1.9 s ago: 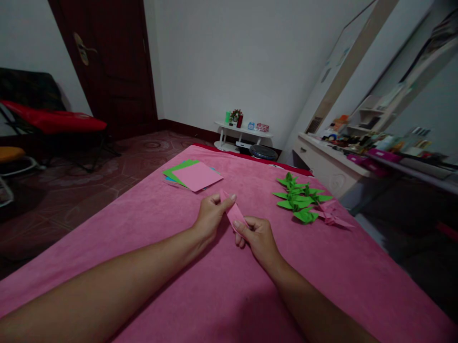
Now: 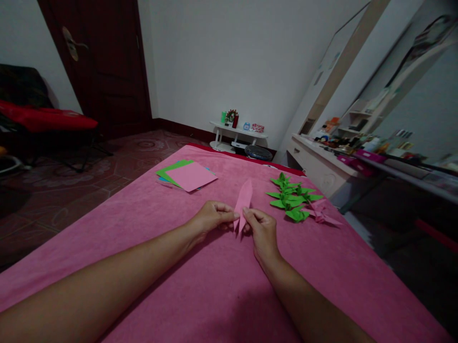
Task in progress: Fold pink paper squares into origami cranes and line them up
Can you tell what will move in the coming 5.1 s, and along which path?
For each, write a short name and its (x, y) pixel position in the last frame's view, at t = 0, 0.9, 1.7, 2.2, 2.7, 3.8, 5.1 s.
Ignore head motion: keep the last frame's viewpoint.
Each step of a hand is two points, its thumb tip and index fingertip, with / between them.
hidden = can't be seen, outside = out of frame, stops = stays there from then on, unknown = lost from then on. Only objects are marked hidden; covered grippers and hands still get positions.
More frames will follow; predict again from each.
partly folded pink paper crane: (243, 206) (256, 210) (260, 207) (259, 207) (258, 209) (234, 218) (236, 206)
left hand: (241, 215)/(235, 222) (243, 223)/(239, 220) (245, 220)/(242, 221) (243, 220)/(240, 209) (244, 220)/(240, 232) (240, 211)/(236, 218) (235, 206)/(239, 209)
right hand: (246, 210)/(244, 222) (254, 207)/(252, 212) (256, 207)/(253, 214) (256, 206)/(255, 214) (255, 207)/(258, 218) (232, 221)/(232, 230) (246, 210)/(244, 208)

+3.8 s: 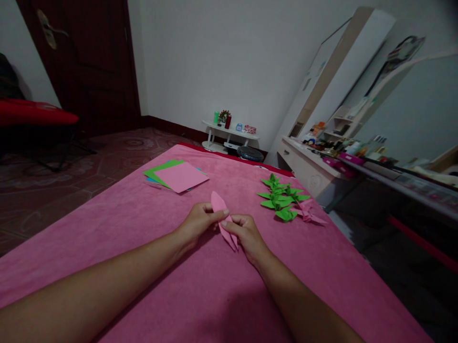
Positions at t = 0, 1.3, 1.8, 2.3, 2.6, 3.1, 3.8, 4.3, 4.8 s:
partly folded pink paper crane: (224, 219) (226, 207) (227, 227) (234, 245) (239, 250) (247, 250) (243, 251) (240, 252) (240, 253)
left hand: (231, 212)/(226, 219) (225, 207)/(229, 210) (224, 202)/(228, 205) (233, 217)/(233, 213) (233, 215)/(231, 217) (231, 214)/(228, 221) (229, 213)/(228, 218) (230, 211)/(226, 221) (232, 214)/(229, 221)
right hand: (222, 222)/(222, 231) (236, 211)/(234, 208) (236, 214)/(234, 215) (231, 227)/(229, 227) (233, 228)/(228, 229) (237, 231)/(227, 235) (232, 224)/(229, 234) (229, 224)/(226, 231) (228, 224)/(225, 232)

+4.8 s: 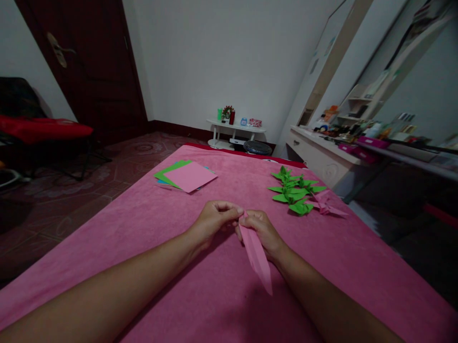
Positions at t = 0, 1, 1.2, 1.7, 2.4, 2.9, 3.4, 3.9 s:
partly folded pink paper crane: (255, 251) (255, 247) (256, 249) (256, 251) (246, 219) stops
left hand: (244, 210)/(241, 218) (239, 205)/(242, 217) (245, 215)/(242, 216) (241, 212)/(238, 221) (252, 222)/(250, 225) (250, 220)/(247, 225) stops
right hand: (241, 221)/(238, 229) (241, 221)/(238, 226) (241, 222)/(239, 229) (239, 227)/(235, 230) (258, 203)/(259, 214) (260, 200)/(258, 201) (266, 202)/(262, 204) (266, 202)/(262, 204)

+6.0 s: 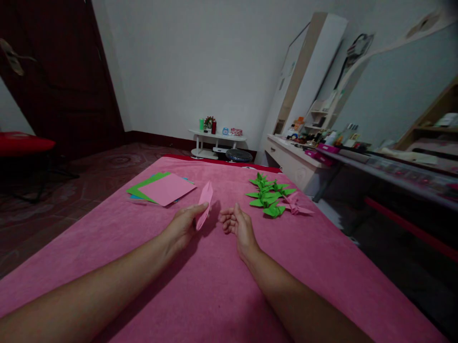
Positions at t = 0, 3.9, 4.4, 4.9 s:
partly folded pink paper crane: (205, 205) (217, 189) stops
left hand: (211, 205)/(212, 210) (220, 189)/(220, 194) stops

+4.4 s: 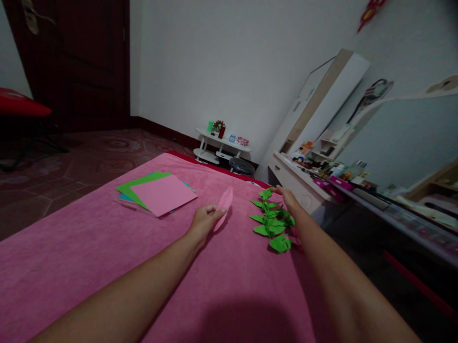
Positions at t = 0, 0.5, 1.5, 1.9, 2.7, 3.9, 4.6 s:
partly folded pink paper crane: (224, 207) (223, 207) (231, 216) (223, 209) (223, 207) (225, 210) (226, 211)
right hand: (277, 186)/(270, 190) (281, 185)/(273, 187) (237, 216)/(235, 218) (224, 225)/(226, 226) (229, 223)/(230, 224) stops

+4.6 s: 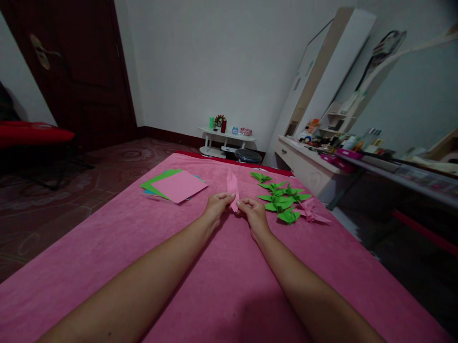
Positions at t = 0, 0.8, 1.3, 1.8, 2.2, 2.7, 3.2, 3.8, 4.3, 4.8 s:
partly folded pink paper crane: (233, 191) (235, 194) (234, 197) (233, 201) (243, 199) (246, 217) (244, 203) (247, 202) (242, 211) (242, 201)
left hand: (238, 195)/(235, 200) (238, 197)/(236, 202) (238, 195)/(234, 199) (233, 191)/(227, 197) (233, 188)/(235, 191) (254, 207)/(249, 211) (246, 195)/(244, 199) (248, 198)/(246, 200) (246, 193)/(242, 199) (247, 201)/(242, 198)
right hand: (238, 201)/(238, 205) (240, 202)/(239, 206) (239, 203)/(240, 210) (239, 205)/(241, 211) (254, 195)/(258, 200) (255, 200)/(257, 201) (249, 192)/(250, 200) (253, 193)/(253, 202) (248, 196)/(249, 206) (251, 193)/(252, 193)

